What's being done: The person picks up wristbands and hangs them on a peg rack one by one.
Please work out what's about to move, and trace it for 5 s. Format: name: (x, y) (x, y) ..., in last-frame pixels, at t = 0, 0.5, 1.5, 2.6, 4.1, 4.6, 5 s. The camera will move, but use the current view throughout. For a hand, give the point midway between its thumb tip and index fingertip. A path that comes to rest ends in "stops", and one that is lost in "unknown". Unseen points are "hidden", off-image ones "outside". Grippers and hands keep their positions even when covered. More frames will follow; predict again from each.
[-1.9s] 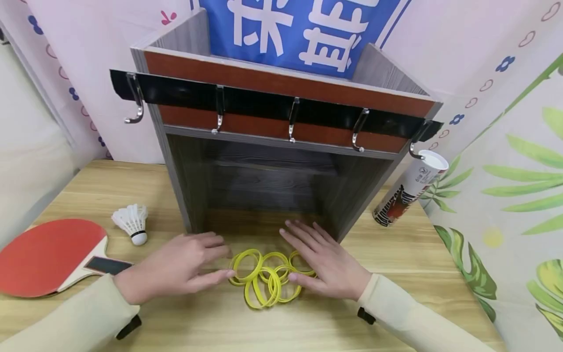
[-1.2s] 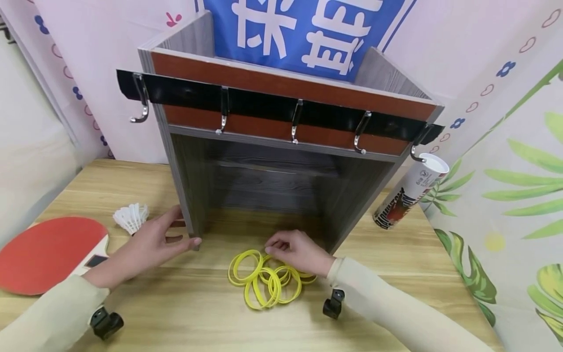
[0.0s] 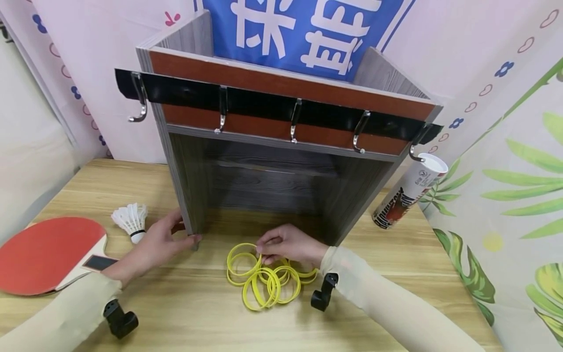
yellow wristband: (244, 260) (213, 238) (142, 141) stops
right hand: (250, 249) (226, 227) (172, 150) (187, 171) (252, 276) (250, 269) (246, 268)

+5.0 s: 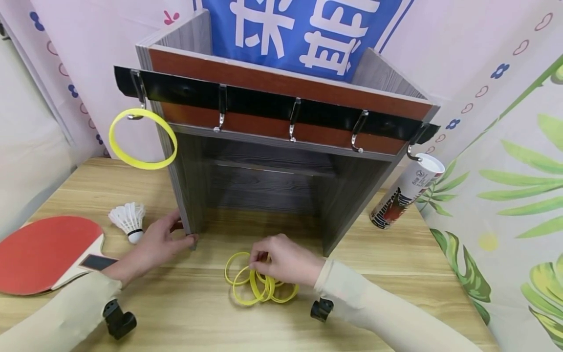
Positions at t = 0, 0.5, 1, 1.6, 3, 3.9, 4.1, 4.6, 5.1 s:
yellow wristband: (249, 286) (248, 283) (239, 271) (223, 193) (213, 152) (219, 150) stops
right hand: (244, 267) (241, 267) (239, 253) (240, 178) (230, 162) (232, 220) (245, 246) (262, 265) (261, 272)

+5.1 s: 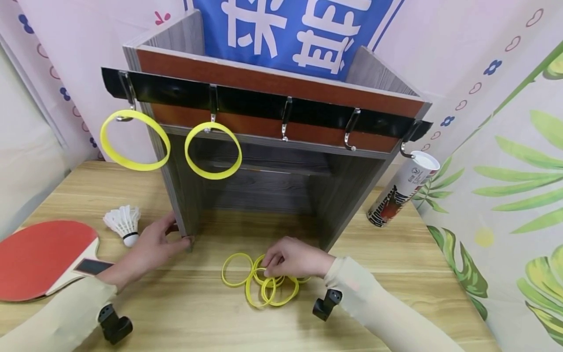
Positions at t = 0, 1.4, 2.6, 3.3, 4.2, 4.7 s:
yellow wristband: (260, 287) (262, 217) (270, 170) (273, 156) (275, 157) (277, 158)
right hand: (258, 273) (272, 205) (289, 165) (292, 156) (284, 174) (266, 225)

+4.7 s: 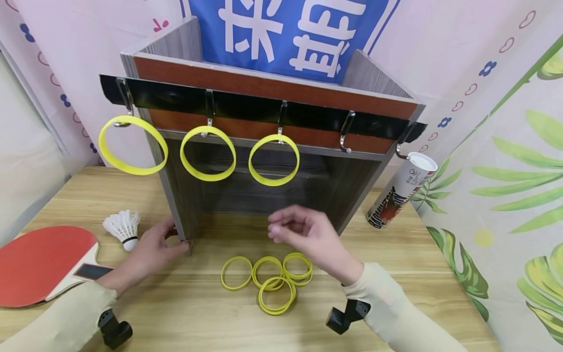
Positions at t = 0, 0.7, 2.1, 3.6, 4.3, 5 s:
yellow wristband: (276, 295) (276, 295) (276, 297) (318, 210) (338, 167) (333, 168)
right hand: (264, 227) (274, 280) (275, 282) (331, 200) (353, 167) (341, 175)

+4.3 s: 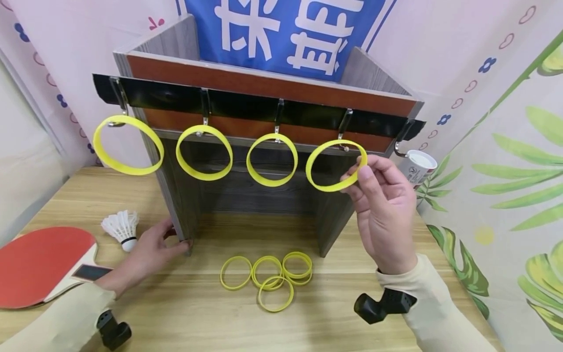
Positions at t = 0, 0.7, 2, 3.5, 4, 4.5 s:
yellow wristband: (275, 293) (275, 293) (275, 293) (274, 297) (288, 281) (337, 247)
right hand: (351, 165) (339, 174) (273, 276) (274, 280) (289, 262) (343, 230)

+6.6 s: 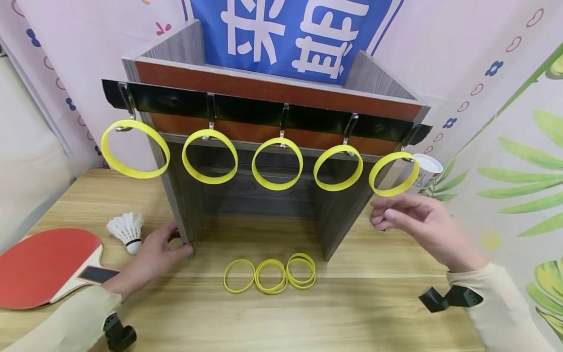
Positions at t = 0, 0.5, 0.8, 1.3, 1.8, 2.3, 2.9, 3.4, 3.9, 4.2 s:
right hand: (370, 211) (309, 255) (290, 257) (274, 257) (272, 265) (269, 267) (269, 265) (268, 262) stops

